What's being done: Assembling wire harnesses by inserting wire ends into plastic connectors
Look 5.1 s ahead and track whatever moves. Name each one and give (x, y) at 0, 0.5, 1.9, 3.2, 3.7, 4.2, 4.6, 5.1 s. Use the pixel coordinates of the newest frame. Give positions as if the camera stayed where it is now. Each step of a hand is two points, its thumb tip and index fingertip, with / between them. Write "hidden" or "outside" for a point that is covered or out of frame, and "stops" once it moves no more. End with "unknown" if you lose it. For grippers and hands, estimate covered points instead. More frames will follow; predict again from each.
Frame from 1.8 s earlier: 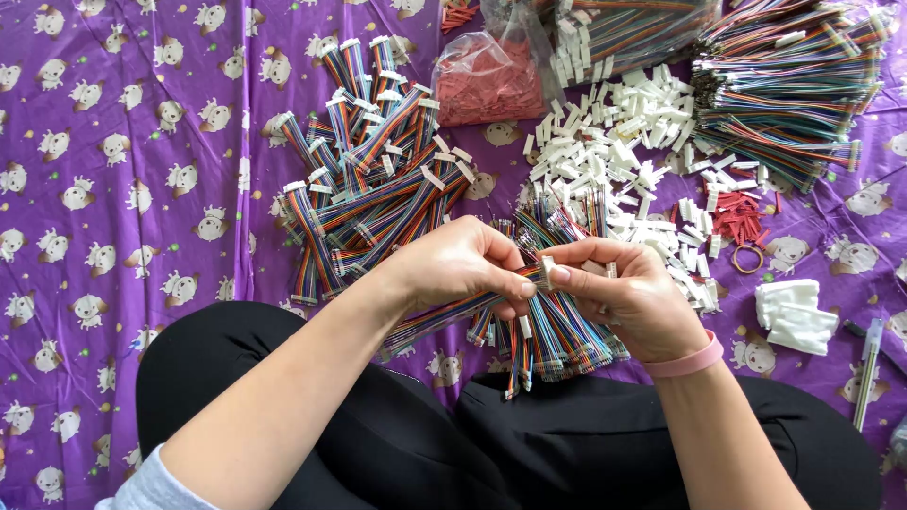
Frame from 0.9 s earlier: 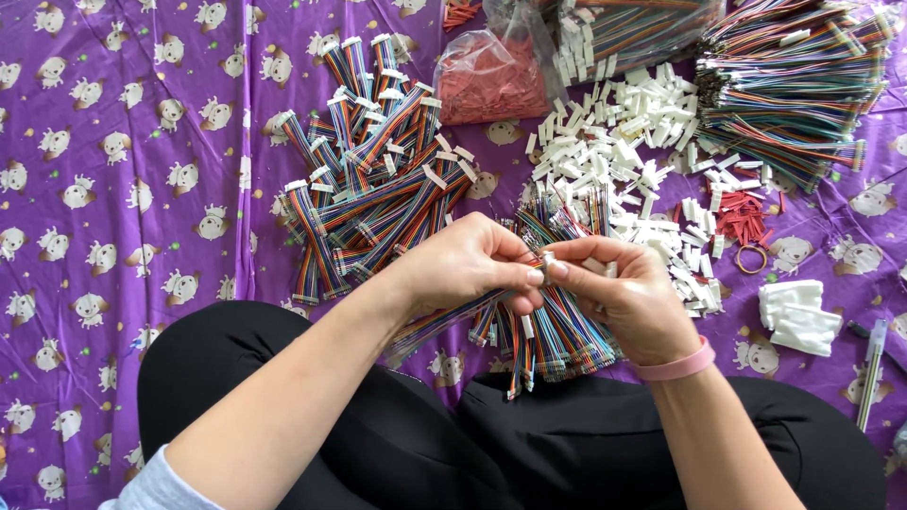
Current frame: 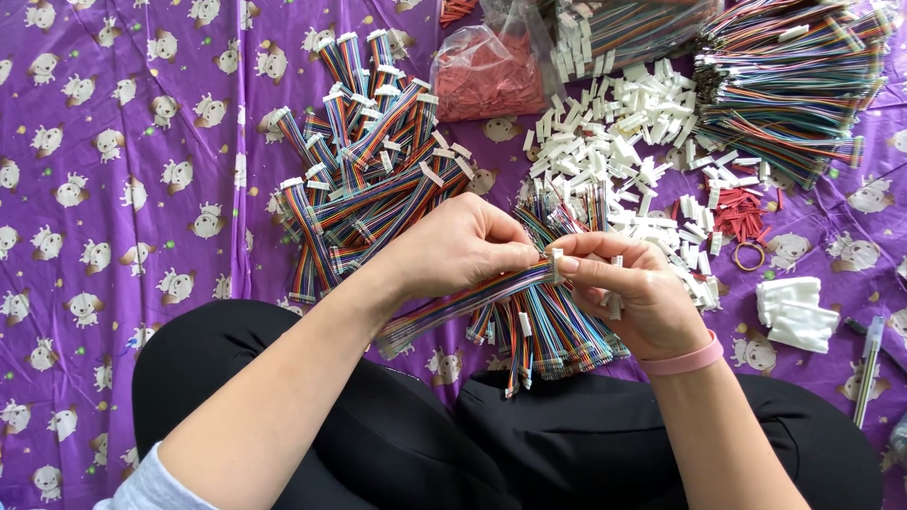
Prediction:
rainbow ribbon cable: (465, 302) (466, 302) (466, 296) (476, 283) (504, 266) stops
handful of white plastic connectors: (614, 295) (616, 296) (606, 271) (585, 270) (611, 280) (602, 267) (600, 268) (602, 283)
left hand: (529, 259)/(535, 270) (531, 260)/(542, 273) (521, 268)/(531, 292) (527, 277)/(526, 299) (532, 255)/(519, 281) (538, 256)/(528, 285) (528, 256)/(520, 282) (529, 258)/(528, 278)
right hand: (561, 263)/(556, 249) (564, 268)/(558, 251) (555, 265)/(553, 254) (539, 273)/(539, 264) (561, 261)/(557, 252) (552, 257)/(549, 248) (552, 252)/(551, 240) (551, 252)/(544, 238)

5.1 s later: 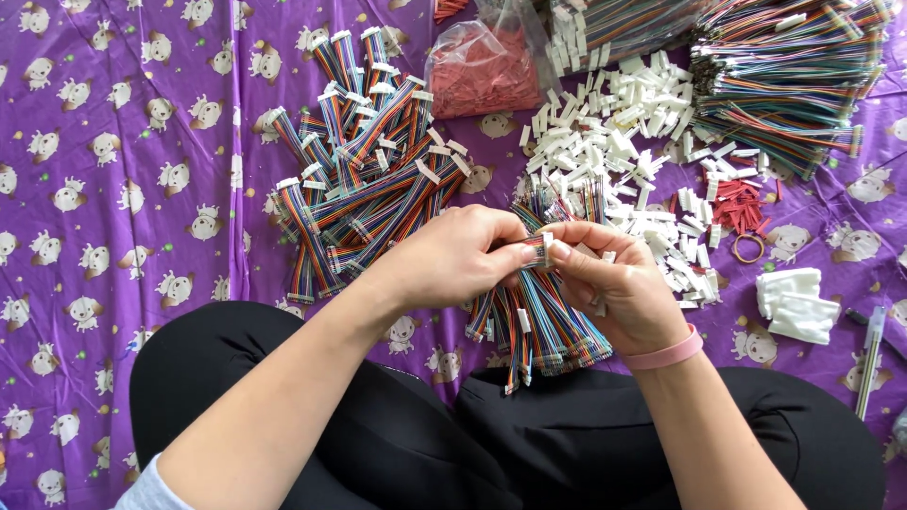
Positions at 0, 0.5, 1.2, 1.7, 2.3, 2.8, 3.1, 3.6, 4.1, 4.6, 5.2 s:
rainbow ribbon cable: (503, 255) (504, 238) (367, 175) stops
white plastic connector: (547, 248) (534, 227) (414, 128) stops
rainbow ribbon cable: hidden hidden (588, 253) (593, 261) (599, 238) (535, 159) (570, 142) (523, 157) (523, 156) (519, 155) (489, 185)
handful of white plastic connectors: (602, 276) (601, 276) hidden hidden (742, 292) (611, 289) hidden hidden hidden hidden hidden
left hand: (528, 252)/(528, 272) (519, 224)/(520, 220) (523, 315)/(519, 286) (523, 310)/(518, 284) (589, 278)/(620, 247) (557, 215)/(545, 240) (590, 235)/(602, 238) (564, 204)/(559, 228) (568, 210)/(560, 237) (563, 179)/(552, 210) (462, 96)/(477, 100)
right hand: (550, 246)/(543, 232) (550, 240)/(544, 228) (611, 294)/(631, 307) (622, 322)/(622, 314) (713, 258)/(716, 285) (585, 248)/(558, 280) (575, 247)/(562, 254) (553, 252)/(547, 261) (556, 250)/(552, 260) (550, 254)/(547, 268) (534, 267)/(528, 280)

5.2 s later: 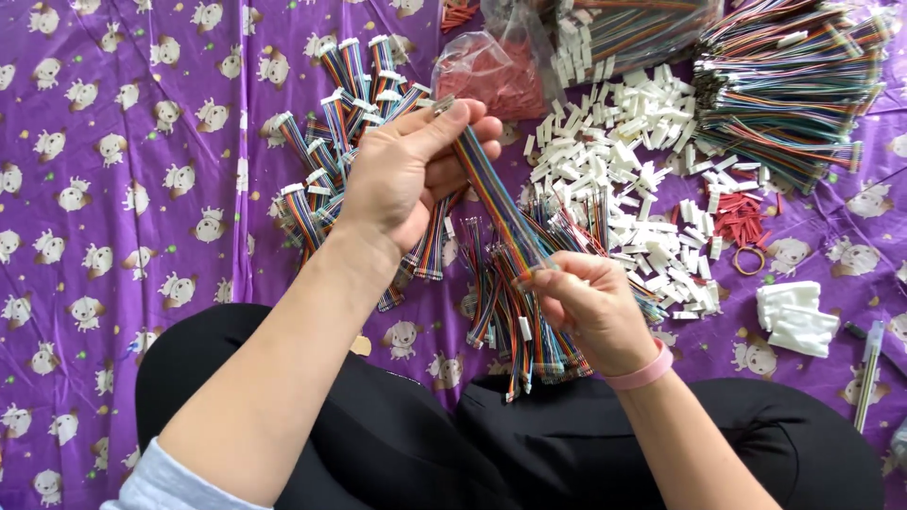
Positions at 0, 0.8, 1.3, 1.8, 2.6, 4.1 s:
rainbow ribbon cable: (490, 191) (511, 311) (508, 305) (512, 307) (511, 301) (488, 277)
handful of white plastic connectors: hidden hidden hidden (614, 302) (606, 300) (605, 282)
left hand: (466, 104)/(480, 108) (569, 270)/(575, 271) (571, 263)/(577, 265) (570, 256)/(574, 260) (569, 255)/(571, 257) (555, 245)/(559, 250)
right hand: (534, 274)/(527, 287) (588, 228)/(567, 230) (579, 230)/(561, 225) (590, 224)/(559, 223) (596, 225)/(565, 230) (591, 248)/(568, 223)

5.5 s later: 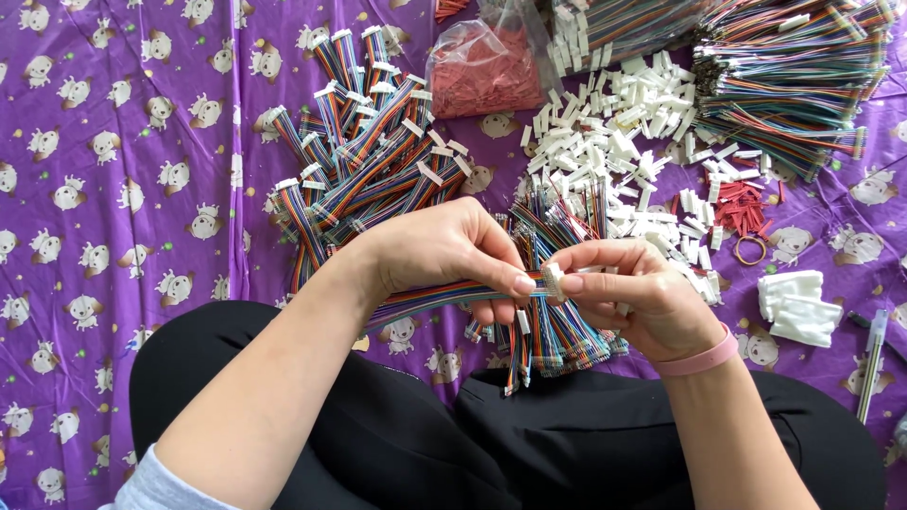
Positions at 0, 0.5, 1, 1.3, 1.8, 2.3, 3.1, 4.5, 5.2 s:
rainbow ribbon cable: (451, 293) (448, 293) (445, 295) (438, 301) (470, 276) (491, 256) (375, 204) stops
white plastic connector: (553, 279) (546, 278) (540, 275) (523, 287) (540, 261) (535, 252) (427, 161) stops
rainbow ribbon cable: hidden hidden hidden hidden hidden hidden hidden (547, 161) (505, 231)
handful of white plastic connectors: (612, 288) (599, 274) (591, 271) (571, 281) (589, 265) (581, 263) hidden hidden hidden
left hand: (527, 296)/(532, 300) (523, 297)/(525, 299) (517, 296)/(522, 300) (507, 299)/(511, 305) (526, 272)/(527, 285) (516, 252)/(507, 276) (540, 372)/(565, 342) (570, 200)/(581, 218) (525, 144)/(538, 155)
right hand: (564, 286)/(548, 271) (559, 286)/(548, 272) (547, 284)/(541, 271) (525, 293)/(524, 283) (541, 267)/(541, 254) (534, 258)/(536, 247) (596, 237)/(596, 257) (559, 267)/(558, 288) (525, 304)/(508, 308)

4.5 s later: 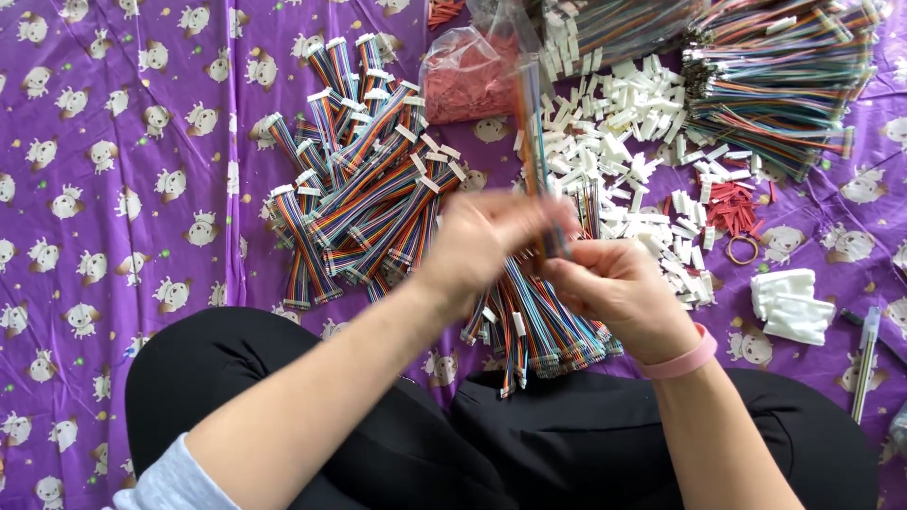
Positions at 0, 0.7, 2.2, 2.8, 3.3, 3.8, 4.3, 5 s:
rainbow ribbon cable: (537, 163) (496, 232) (509, 301) (514, 300) (494, 291) (499, 295) (496, 302) (452, 318)
handful of white plastic connectors: hidden hidden hidden hidden (601, 282) (588, 293) (592, 298) hidden
left hand: (559, 201)/(571, 219) (513, 146)/(526, 156) (565, 257)/(569, 256) (578, 262)/(583, 263) (560, 255)/(565, 262) (562, 271)/(567, 274) (567, 287)/(574, 287) (528, 325)/(535, 323)
right hand: (551, 268)/(551, 288) (518, 304)/(502, 309) (589, 228)/(562, 219) (589, 220)/(570, 217) (590, 252)/(567, 209) (567, 262)/(551, 242) (573, 259)/(550, 257) (559, 296)/(551, 291)

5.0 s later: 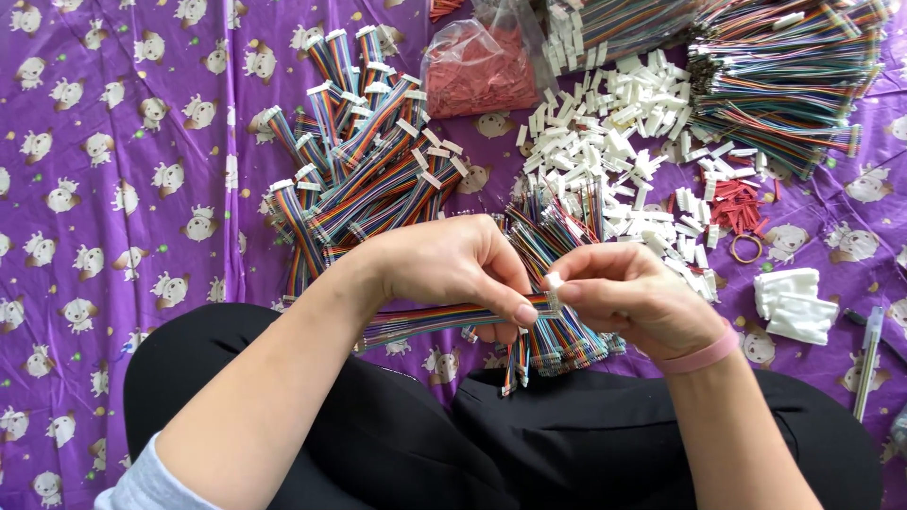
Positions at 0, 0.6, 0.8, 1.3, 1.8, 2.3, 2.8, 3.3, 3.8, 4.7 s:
left hand: (530, 323)/(537, 321) (524, 317)/(528, 320) (527, 320)/(531, 322) (525, 320)/(527, 320) (526, 319)/(528, 319) (522, 317)/(526, 319) (522, 315)/(526, 314) (519, 313)/(521, 311) (525, 311)/(529, 311) (526, 304)/(528, 303)
right hand: (561, 294)/(553, 289) (563, 300)/(548, 285) (564, 299)/(551, 286) (562, 300)/(546, 286) (559, 300)/(544, 285) (557, 296)/(543, 282) (557, 294)/(546, 280) (549, 296)/(538, 281) (557, 290)/(543, 273) (557, 286)/(546, 273)

